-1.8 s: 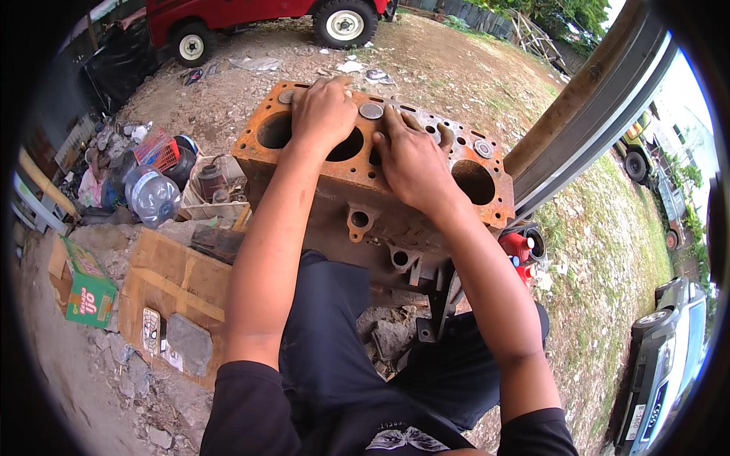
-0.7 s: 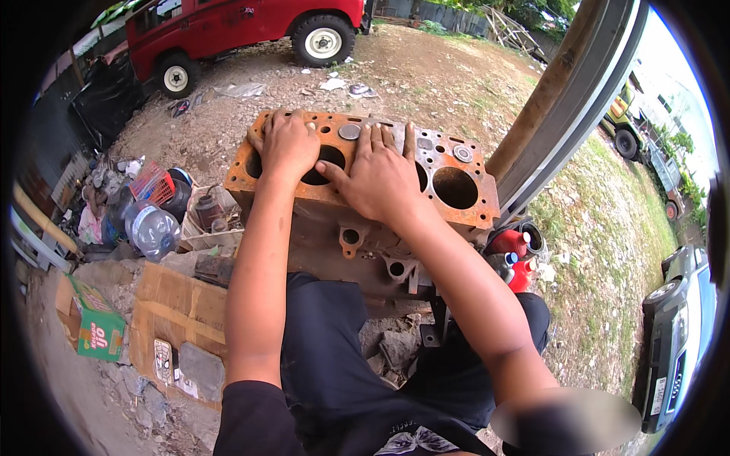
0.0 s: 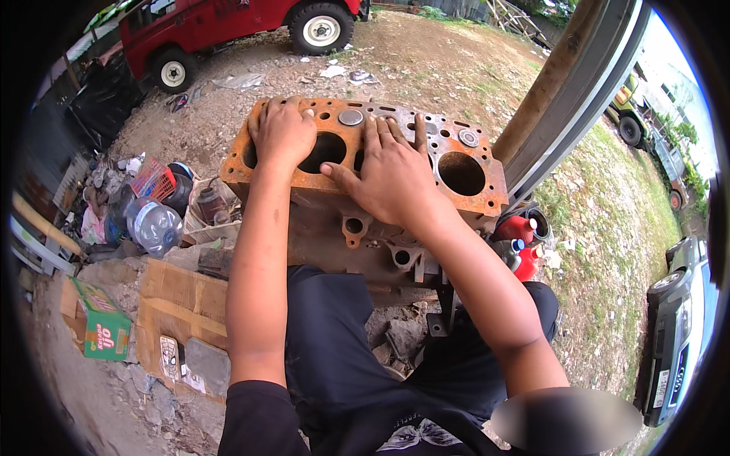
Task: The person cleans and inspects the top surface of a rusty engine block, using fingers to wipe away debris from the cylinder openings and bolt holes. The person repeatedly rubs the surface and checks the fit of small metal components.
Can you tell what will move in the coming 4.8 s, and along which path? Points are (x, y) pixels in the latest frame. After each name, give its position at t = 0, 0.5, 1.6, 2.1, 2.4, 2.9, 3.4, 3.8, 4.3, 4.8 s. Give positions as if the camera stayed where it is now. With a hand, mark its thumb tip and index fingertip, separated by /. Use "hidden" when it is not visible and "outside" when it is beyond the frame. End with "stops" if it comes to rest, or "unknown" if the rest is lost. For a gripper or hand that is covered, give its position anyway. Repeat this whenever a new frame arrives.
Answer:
left hand: (306, 111)/(295, 98) (304, 102)/(298, 98) (308, 115)/(299, 102) (308, 116)/(301, 102) (311, 120)/(307, 102) (313, 113)/(297, 70) (311, 121)/(290, 69) (313, 116)/(288, 67) (310, 112)/(286, 70) (311, 110)/(283, 73)
right hand: (328, 166)/(380, 115) (325, 156)/(379, 111) (347, 161)/(384, 112) (352, 182)/(386, 120) (340, 169)/(382, 120) (351, 157)/(390, 109) (370, 166)/(401, 115) (374, 157)/(398, 106) (378, 165)/(396, 111) (380, 162)/(389, 108)

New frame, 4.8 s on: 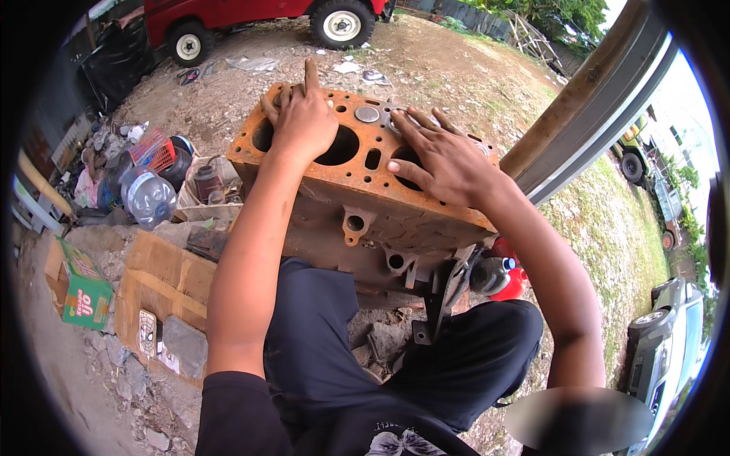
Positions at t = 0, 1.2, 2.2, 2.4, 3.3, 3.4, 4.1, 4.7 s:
left hand: (326, 102)/(303, 61) (330, 107)/(299, 68) (340, 110)/(310, 78) (341, 110)/(313, 79) (340, 109)/(307, 81) (337, 109)/(309, 79) (341, 117)/(315, 89) (342, 113)/(321, 91)
right hand: (390, 163)/(404, 110) (380, 181)/(407, 115) (372, 156)/(415, 112) (368, 160)/(414, 119) (343, 149)/(401, 109) (343, 152)/(399, 110) (381, 154)/(422, 112) (389, 148)/(415, 114)

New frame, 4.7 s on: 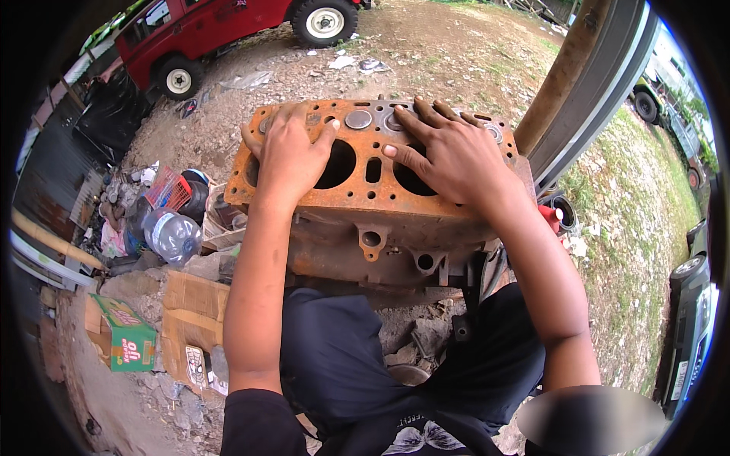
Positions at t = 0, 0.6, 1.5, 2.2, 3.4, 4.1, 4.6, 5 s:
worn gray-brown sandpaper strip: hidden (409, 134) (417, 127) (415, 114) (421, 110) (423, 108) (419, 108) (414, 121)
left hand: (333, 123)/(307, 105) (407, 137)/(390, 101) (393, 133)/(388, 121) (396, 125)/(391, 111) (394, 126)/(390, 116) (395, 127)/(392, 117) (386, 124)/(383, 117) (393, 126)/(387, 120)
right hand: (389, 153)/(411, 107) (426, 145)/(416, 130) (430, 147)/(422, 117) (442, 116)/(434, 98) (451, 108)/(446, 87) (457, 93)/(454, 78) (463, 78)/(451, 84) (451, 89)/(446, 90)

